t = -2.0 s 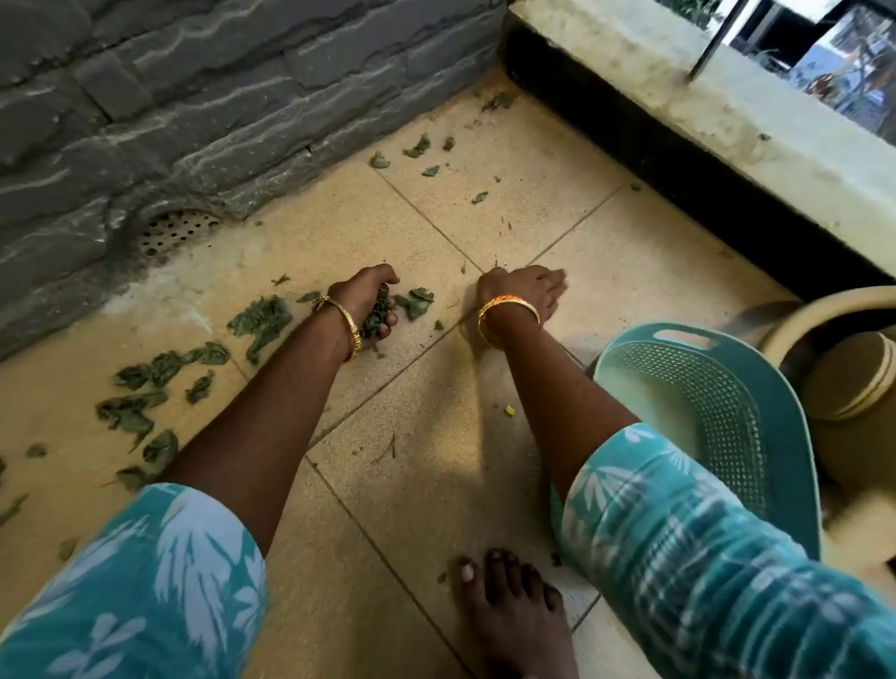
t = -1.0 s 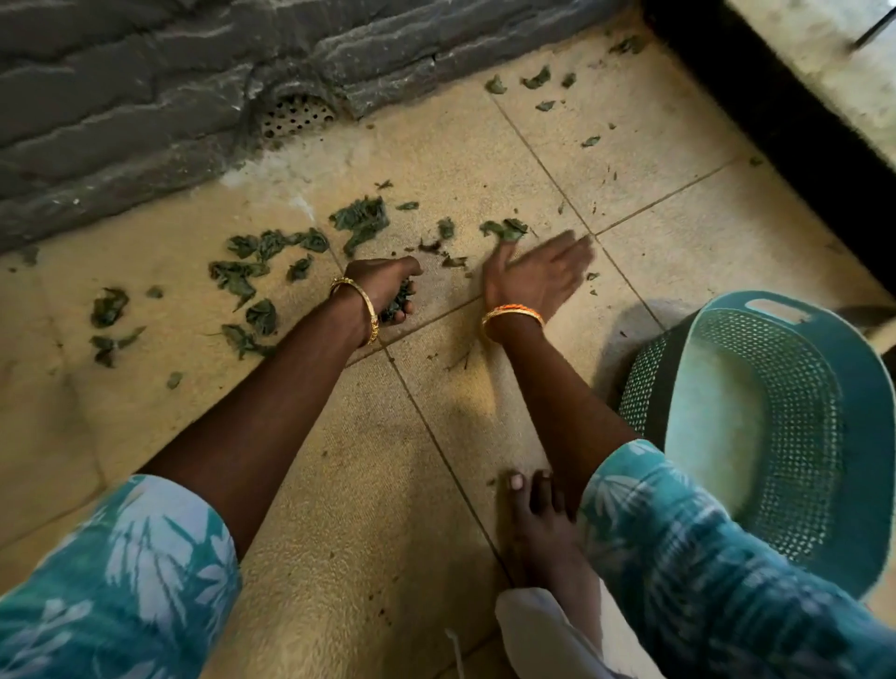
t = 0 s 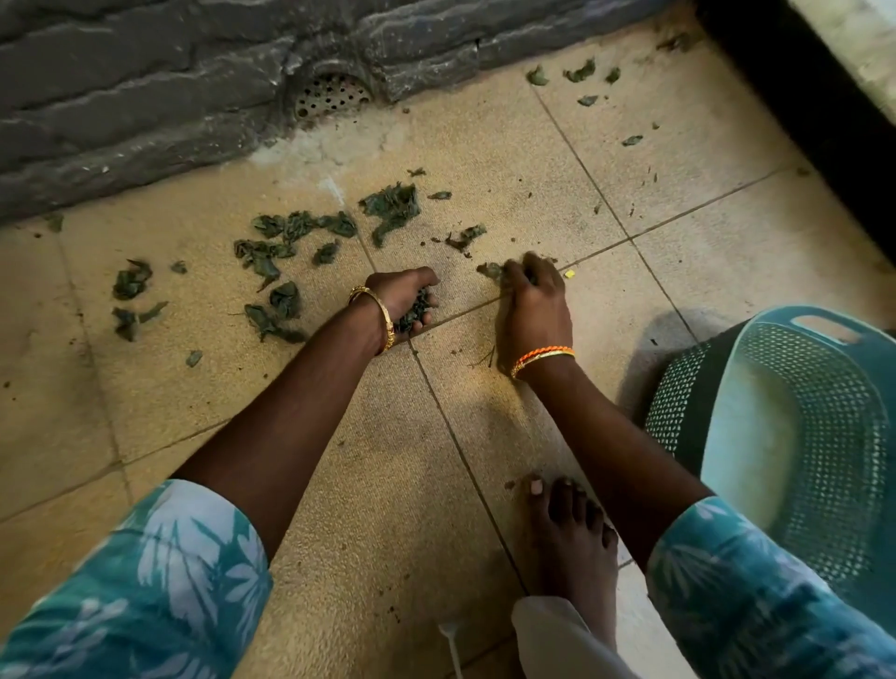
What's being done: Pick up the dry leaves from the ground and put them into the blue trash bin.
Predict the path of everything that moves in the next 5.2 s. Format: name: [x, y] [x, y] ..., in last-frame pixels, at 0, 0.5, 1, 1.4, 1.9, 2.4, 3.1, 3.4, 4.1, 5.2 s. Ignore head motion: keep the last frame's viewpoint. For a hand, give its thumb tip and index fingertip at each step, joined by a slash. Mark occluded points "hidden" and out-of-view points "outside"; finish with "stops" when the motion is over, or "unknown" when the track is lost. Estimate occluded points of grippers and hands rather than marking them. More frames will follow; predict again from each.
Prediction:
bunch of dry green leaves: [414, 311] [451, 314] [423, 333] [405, 339] [413, 355] [421, 367] [397, 332] [328, 326] [365, 340] [312, 321]
left hand: [437, 282]/[431, 294] [459, 279]/[468, 303] [438, 298]/[438, 316] [418, 304]/[417, 318] [428, 320]/[427, 336] [434, 335]/[440, 350] [401, 298]/[403, 310] [333, 291]/[329, 301] [362, 308]/[380, 318] [307, 279]/[317, 297]
right hand: [513, 290]/[512, 269] [490, 305]/[469, 288] [554, 272]/[567, 255] [447, 319]/[447, 304] [490, 391]/[481, 381] [507, 310]/[510, 299] [473, 250]/[476, 237] [444, 239]/[434, 234] [371, 309]/[360, 296] [457, 199]/[437, 196]

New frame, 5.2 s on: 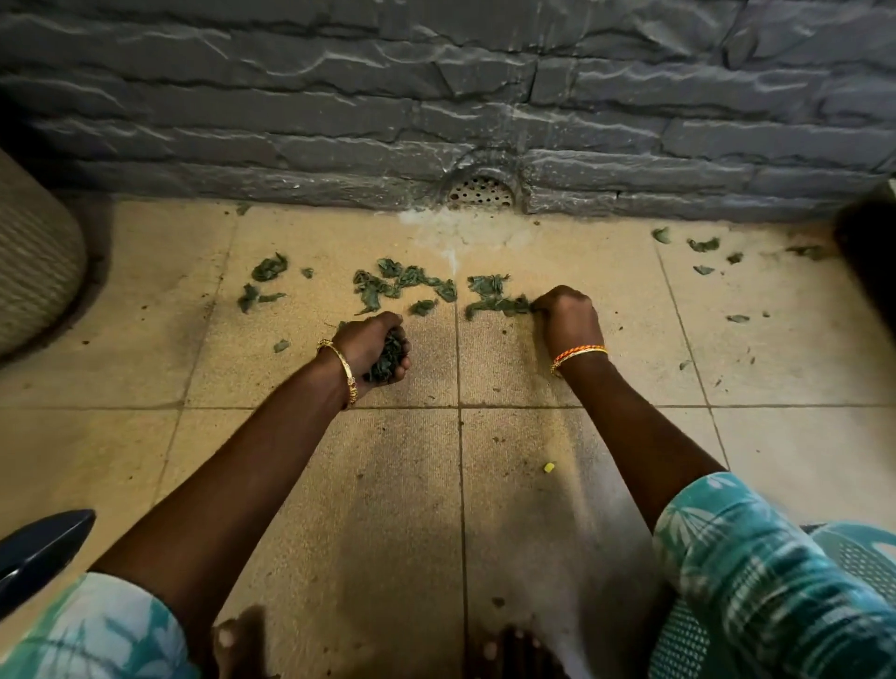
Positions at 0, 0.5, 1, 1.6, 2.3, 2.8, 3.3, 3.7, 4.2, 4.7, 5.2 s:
bunch of dry green leaves: [388, 356] [375, 365] [284, 334] [173, 372] [236, 360] [188, 382] [197, 384] [195, 425] [286, 383] [241, 392] [240, 398]
left hand: [400, 320]/[402, 338] [395, 324]/[393, 342] [280, 294]/[278, 319] [177, 329]/[182, 351] [239, 320]/[254, 333] [185, 340]/[191, 363] [204, 353]/[200, 370] [210, 377]/[216, 407] [262, 343]/[295, 386] [255, 344]/[247, 371] [261, 362]/[250, 378]
right hand: [553, 307]/[536, 298] [444, 339]/[450, 325] [303, 307]/[292, 287] [273, 314]/[249, 310] [254, 336]/[238, 340] [298, 300]/[296, 271] [304, 356]/[288, 356] [267, 353]/[263, 346] [281, 395]/[265, 344] [350, 316]/[345, 305] [362, 380]/[343, 367]

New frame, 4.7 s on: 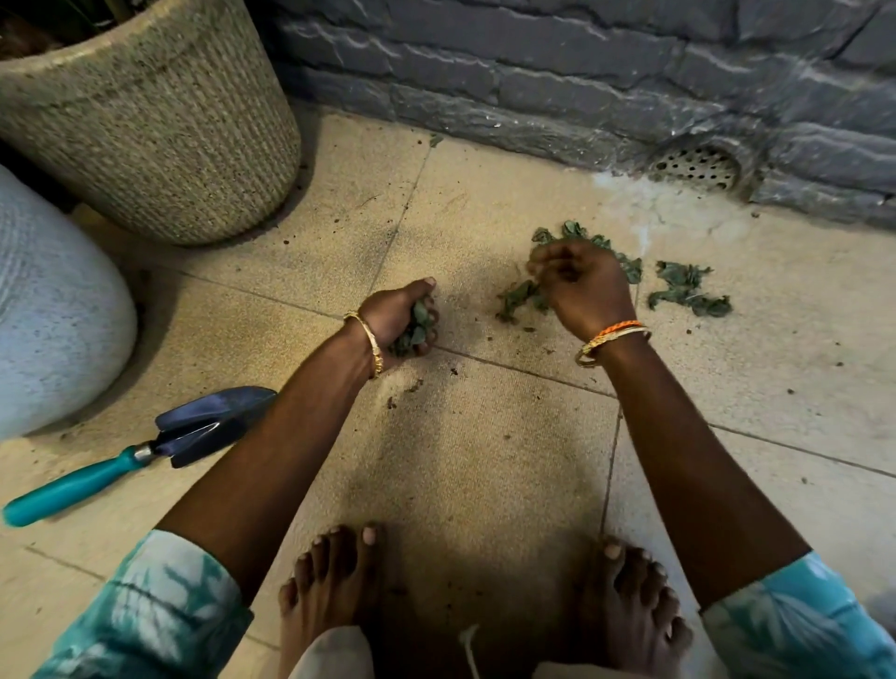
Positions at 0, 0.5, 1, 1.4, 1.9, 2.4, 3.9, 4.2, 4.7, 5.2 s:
bunch of dry green leaves: [416, 326] [414, 332] [482, 329] [493, 341] [489, 326] [532, 319] [521, 254] [564, 248] [486, 219] [491, 226]
left hand: [436, 282]/[428, 308] [437, 301]/[431, 314] [511, 296]/[526, 311] [511, 306]/[518, 323] [512, 293]/[505, 307] [557, 290]/[564, 294] [528, 222]/[540, 244] [580, 219]/[601, 240] [499, 185]/[500, 196] [507, 199]/[508, 208]
right hand: [537, 276]/[533, 263] [522, 343]/[507, 326] [557, 301]/[564, 278] [557, 294]/[553, 280] [613, 303]/[592, 288] [634, 278]/[635, 248] [643, 221]/[642, 204] [619, 247]/[611, 231] [570, 254]/[571, 216] [568, 287]/[554, 272]

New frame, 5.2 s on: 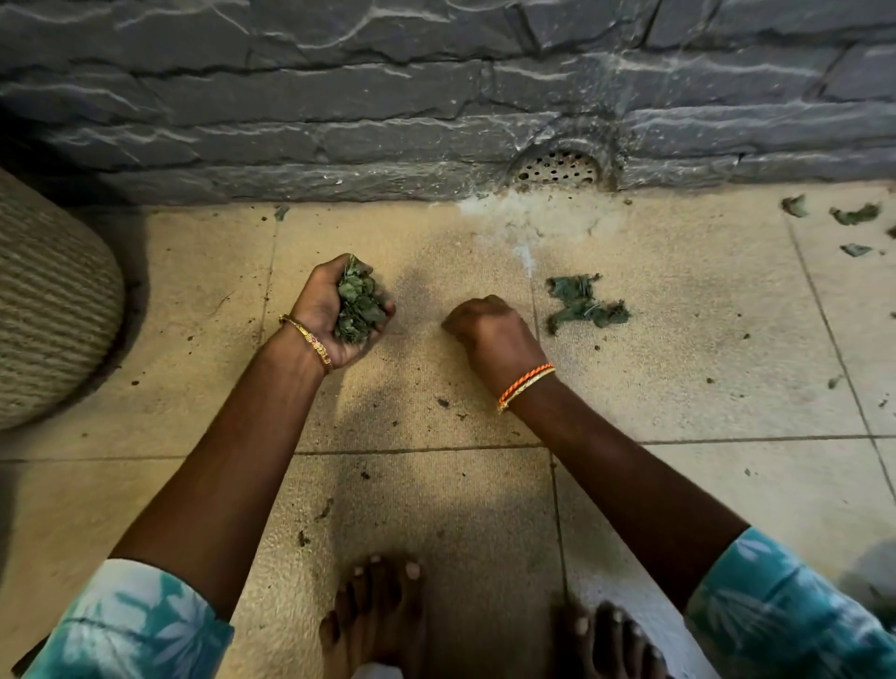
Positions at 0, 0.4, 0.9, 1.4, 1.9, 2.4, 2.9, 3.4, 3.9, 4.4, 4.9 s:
bunch of dry green leaves: [358, 301] [456, 311] [509, 324] [468, 316] [388, 331] [337, 357] [355, 350] [415, 345] [565, 340] [608, 314] [556, 303]
small bunch of dry green leaves: [582, 302] [582, 302] [582, 302] [553, 302] [556, 302] [510, 306] [462, 310] [540, 296] [654, 275] hidden hidden
left hand: [369, 265]/[369, 280] [474, 278]/[483, 296] [531, 291]/[529, 305] [498, 281]/[482, 290] [408, 287]/[404, 302] [354, 315]/[355, 328] [372, 308]/[364, 319] [436, 304]/[431, 316] [586, 302]/[603, 327] [630, 280]/[655, 297] [591, 268]/[587, 287]
right hand: [465, 336]/[446, 325] [517, 291]/[525, 279] [619, 293]/[611, 283] [551, 328]/[547, 292] [579, 293]/[559, 278] [418, 316]/[432, 264] [477, 341]/[446, 301] [542, 360]/[521, 343] [639, 275]/[657, 249] [655, 305]/[639, 268] [661, 398]/[675, 381]

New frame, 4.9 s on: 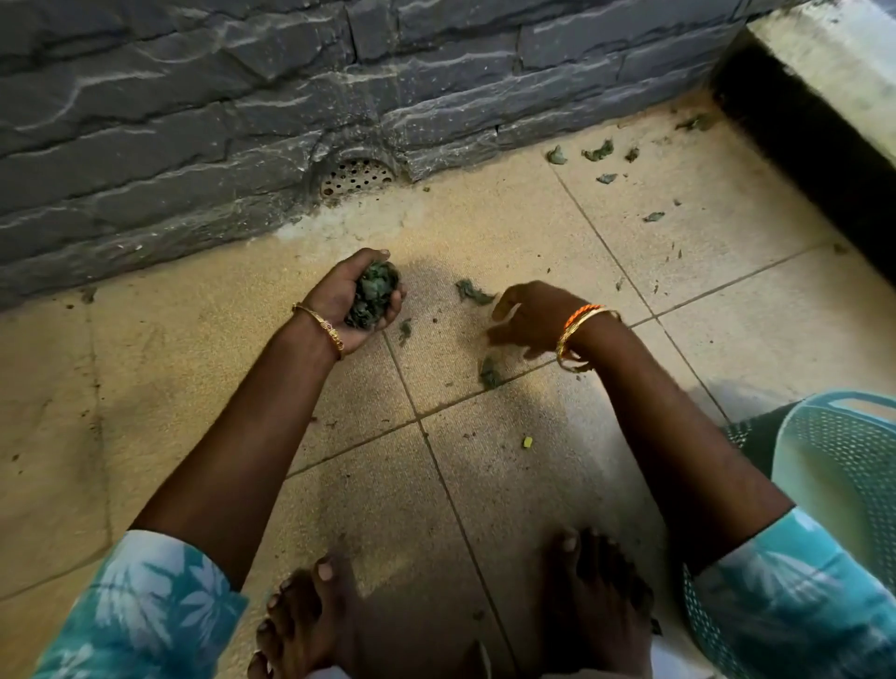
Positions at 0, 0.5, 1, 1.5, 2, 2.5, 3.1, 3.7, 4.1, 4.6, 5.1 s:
bunch of dry green leaves: [372, 294] [328, 334] [319, 350] [337, 339] [460, 261] [523, 204] [545, 201] [545, 214] [576, 201] [601, 185] [595, 198]
small bunch of dry green leaves: hidden hidden [409, 332] [501, 266] [600, 194] hidden hidden hidden hidden hidden [747, 146]
left hand: [392, 256]/[391, 272] [347, 302]/[344, 308] [341, 316]/[335, 323] [362, 309]/[355, 315] [486, 239]/[481, 245] [549, 196]/[538, 198] [564, 181]/[553, 188] [568, 192]/[557, 195] [601, 177]/[589, 183] [621, 169]/[614, 170] [617, 180]/[603, 183]
right hand: [487, 343]/[500, 326] [491, 292]/[496, 283] [395, 340]/[397, 313] [453, 280]/[447, 271] [592, 179]/[591, 172] [552, 155]/[569, 147] [638, 138]/[634, 139] [607, 181]/[595, 176] [720, 125]/[712, 110] [697, 120]/[692, 123] [742, 141]/[743, 127]

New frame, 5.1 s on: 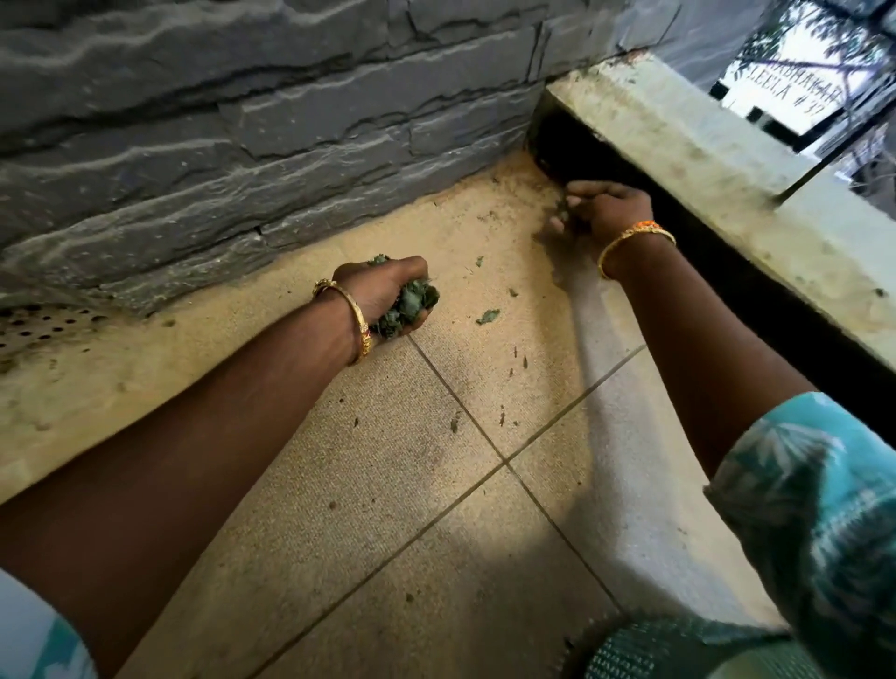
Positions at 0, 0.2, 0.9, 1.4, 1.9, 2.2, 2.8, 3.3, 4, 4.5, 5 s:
bunch of dry green leaves: [406, 304] [401, 323] [401, 351] [450, 358] [453, 359] [462, 365] hidden hidden hidden hidden hidden
small bunch of dry green leaves: [574, 218] [536, 275] hidden hidden hidden hidden hidden hidden hidden hidden hidden
left hand: [430, 279]/[413, 284] [431, 295]/[412, 300] [428, 317]/[415, 329] [478, 320]/[470, 334] [482, 327]/[471, 335] [485, 330]/[479, 339] unknown
right hand: [569, 211]/[565, 197] [541, 264]/[527, 263] [537, 278]/[536, 284] [730, 335]/[730, 331] [707, 324]/[712, 318] [706, 319]/[697, 322] unknown

